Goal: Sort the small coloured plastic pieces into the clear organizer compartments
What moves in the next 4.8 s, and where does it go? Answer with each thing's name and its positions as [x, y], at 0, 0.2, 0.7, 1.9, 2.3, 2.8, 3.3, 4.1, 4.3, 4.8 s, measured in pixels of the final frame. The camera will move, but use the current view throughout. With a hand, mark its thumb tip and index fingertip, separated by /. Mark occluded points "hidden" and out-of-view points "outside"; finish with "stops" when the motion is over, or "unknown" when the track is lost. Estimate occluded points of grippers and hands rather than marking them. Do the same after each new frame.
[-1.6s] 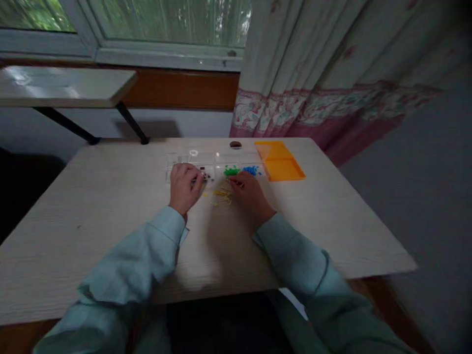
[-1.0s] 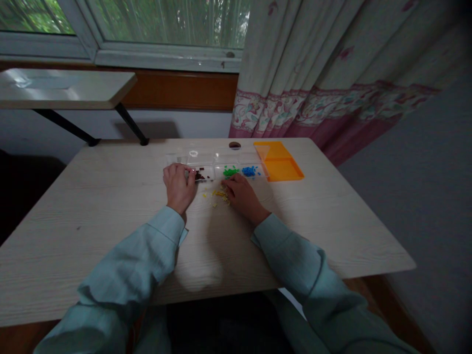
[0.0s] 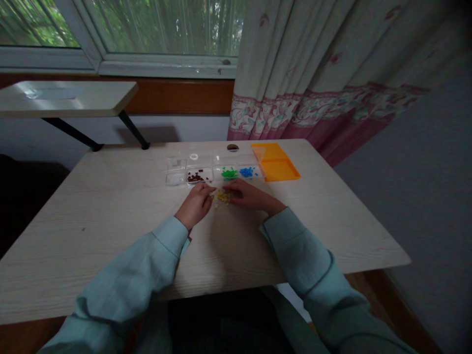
left hand: [212, 197]/[218, 190] [216, 209]/[217, 193] [224, 201]/[225, 194] [214, 199]/[212, 189] [216, 199]/[217, 193] [219, 196]/[220, 187] [219, 196]/[218, 192] [179, 174]/[179, 181] [178, 173]/[178, 180] [175, 173]/[175, 172]
right hand: [229, 201]/[221, 192] [232, 204]/[224, 193] [229, 197]/[223, 194] [229, 194]/[225, 194] [228, 192]/[226, 193] [225, 186]/[228, 189] [221, 191]/[222, 195] [228, 194]/[224, 192] [227, 194]/[222, 192] [224, 194]/[223, 194]

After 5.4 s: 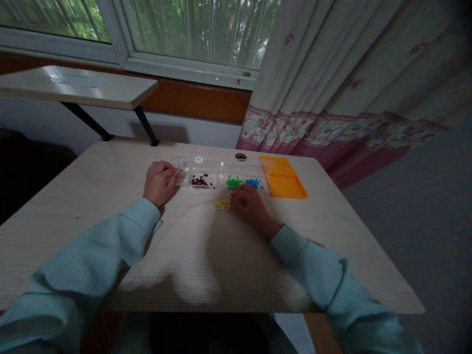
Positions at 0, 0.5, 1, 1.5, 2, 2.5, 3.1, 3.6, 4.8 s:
left hand: [180, 172]/[181, 174] [226, 206]/[226, 195] [223, 202]/[220, 198] [185, 172]/[183, 174] [180, 174]/[179, 176] [196, 182]/[199, 180] [225, 207]/[221, 203] [197, 182]/[195, 183] [178, 172]/[175, 177]
right hand: [232, 198]/[230, 198] [224, 198]/[223, 201] [226, 198]/[223, 202] [229, 207]/[228, 206] [226, 210]/[228, 209] [228, 196]/[232, 198] [223, 200]/[226, 206] [232, 199]/[230, 199] [233, 203]/[232, 204]

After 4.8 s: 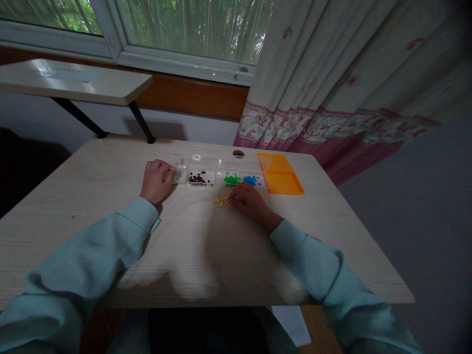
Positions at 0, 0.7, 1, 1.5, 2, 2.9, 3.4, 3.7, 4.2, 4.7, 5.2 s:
left hand: [175, 170]/[173, 174] [222, 204]/[217, 200] [218, 200]/[215, 199] [198, 183]/[197, 183] [177, 170]/[175, 172] [176, 170]/[172, 174] [174, 169]/[172, 174] [198, 184]/[199, 184] [218, 204]/[215, 196] [201, 185]/[198, 184] [177, 170]/[174, 172]
right hand: [230, 200]/[230, 201] [220, 197]/[222, 201] [221, 197]/[221, 203] [229, 194]/[225, 194] [222, 208]/[221, 204] [225, 202]/[224, 202] [224, 202]/[225, 203] [225, 192]/[224, 195] [218, 196]/[219, 203] [223, 197]/[219, 198] [231, 202]/[230, 200]

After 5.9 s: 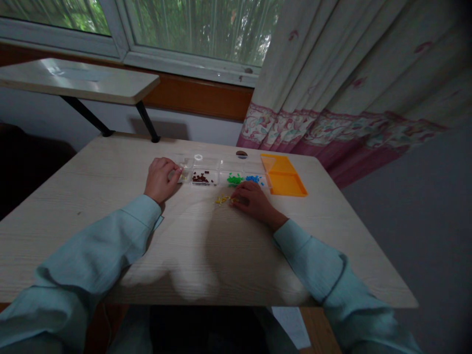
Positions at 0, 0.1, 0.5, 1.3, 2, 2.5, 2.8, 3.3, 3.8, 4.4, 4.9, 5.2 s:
left hand: [181, 170]/[179, 172] [182, 170]/[179, 172] [179, 168]/[176, 172] [202, 184]/[200, 185] [220, 200]/[219, 199] [179, 166]/[180, 177] [176, 167]/[173, 173] [179, 166]/[176, 169] [222, 205]/[218, 198] [179, 166]/[182, 170] [184, 171]/[180, 176] [182, 174]/[178, 176]
right hand: [232, 204]/[232, 199] [232, 204]/[232, 199] [233, 200]/[232, 199] [232, 190]/[231, 192] [227, 197]/[224, 200] [236, 194]/[234, 192] [234, 196]/[234, 194] [235, 194]/[235, 194] [221, 200]/[221, 203] [239, 194]/[237, 194] [241, 206]/[243, 200] [240, 203]/[241, 202]

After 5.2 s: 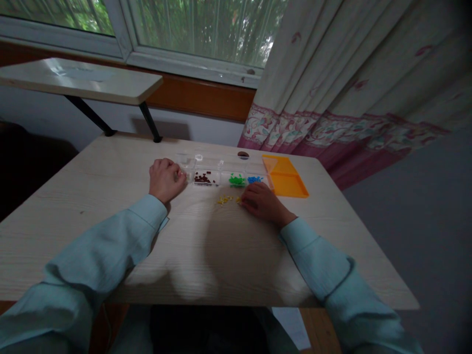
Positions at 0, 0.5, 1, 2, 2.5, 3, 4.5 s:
left hand: [184, 174]/[180, 177] [191, 174]/[190, 174] [223, 206]/[223, 199] [214, 196]/[219, 195] [215, 197]/[219, 195] [215, 197]/[219, 196] [224, 201]/[225, 194]
right hand: [242, 203]/[243, 203] [239, 196]/[242, 199] [226, 200]/[228, 208] [240, 203]/[237, 201] [239, 203]/[237, 203] [240, 201]/[236, 201] [227, 197]/[224, 202]

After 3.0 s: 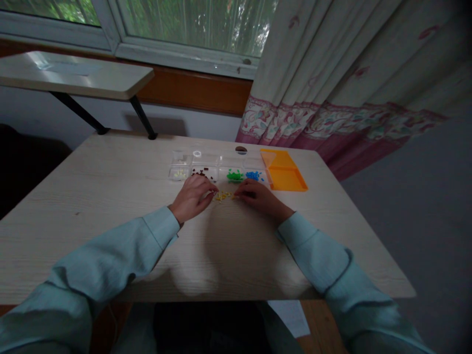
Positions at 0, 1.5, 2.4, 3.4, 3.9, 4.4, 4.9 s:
left hand: [213, 194]/[217, 192] [222, 197]/[222, 190] [180, 167]/[183, 164] [175, 168]/[182, 162] [221, 204]/[222, 193] [202, 183]/[201, 180] [178, 166]/[176, 169]
right hand: [238, 197]/[235, 196] [224, 193]/[222, 198] [237, 193]/[234, 190] [238, 190]/[236, 191] [220, 197]/[221, 200] [228, 195]/[224, 196] [224, 204]/[221, 204]

